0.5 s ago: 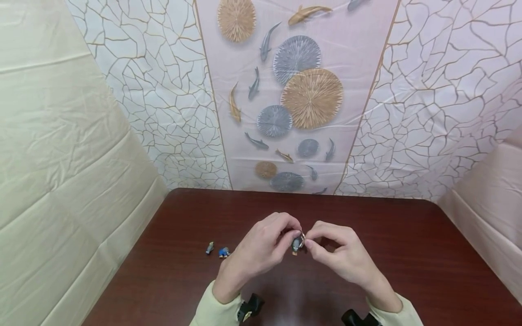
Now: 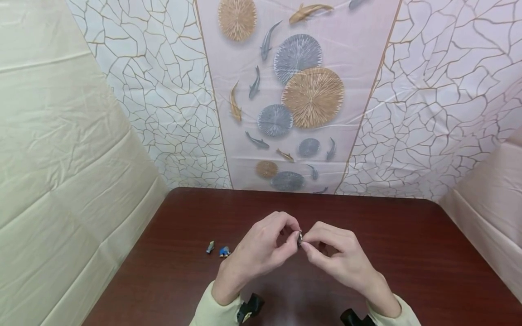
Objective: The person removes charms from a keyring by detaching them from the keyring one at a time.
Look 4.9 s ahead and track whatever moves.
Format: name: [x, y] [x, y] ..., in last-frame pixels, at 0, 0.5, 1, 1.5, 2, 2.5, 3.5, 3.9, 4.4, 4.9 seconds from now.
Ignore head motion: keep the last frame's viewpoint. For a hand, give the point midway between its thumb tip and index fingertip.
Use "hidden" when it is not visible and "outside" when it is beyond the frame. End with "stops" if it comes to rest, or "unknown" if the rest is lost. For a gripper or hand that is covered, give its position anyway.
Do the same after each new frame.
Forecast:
keyring with black key: [300, 239] [300, 242] [306, 245] [306, 248] [308, 254] [307, 256] [304, 259] [303, 254] [306, 247] [304, 246]
left hand: [301, 232] [300, 239] [305, 239] [308, 242] [308, 245] [306, 251] [303, 249] [303, 244] [306, 242] [304, 238]
right hand: [306, 245] [307, 248] [313, 237] [314, 240] [314, 243] [314, 248] [313, 251] [313, 249] [311, 250] [310, 253]

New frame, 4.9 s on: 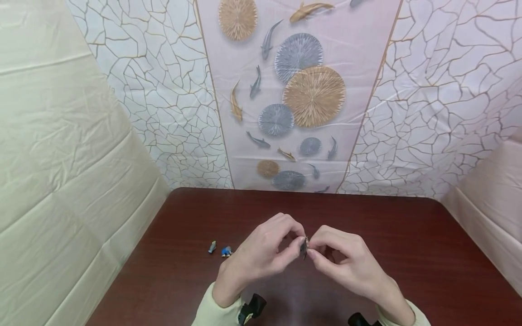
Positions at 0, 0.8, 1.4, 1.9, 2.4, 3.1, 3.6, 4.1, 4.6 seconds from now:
teal figure charm: [303, 248] [305, 251] [304, 251] [304, 250] [303, 252] [304, 250] [303, 250] [300, 250] [289, 242]
left hand: [307, 237] [309, 241] [309, 242] [308, 242] [308, 242] [309, 241] [309, 241] [307, 238] [295, 232]
right hand: [313, 252] [314, 253] [313, 253] [312, 254] [314, 253] [312, 253] [313, 251] [312, 254] [325, 242]

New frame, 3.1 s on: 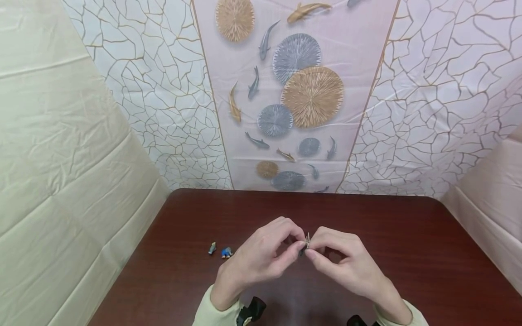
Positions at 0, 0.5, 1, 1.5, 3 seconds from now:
keyring with black key: [308, 242] [307, 241] [304, 241] [309, 240] [353, 247]
teal figure charm: [303, 252] [301, 251] [299, 251] [288, 243] [272, 272]
left hand: [307, 242] [307, 242] [306, 240] [294, 233] [281, 260]
right hand: [311, 255] [312, 253] [311, 255] [324, 243] [356, 243]

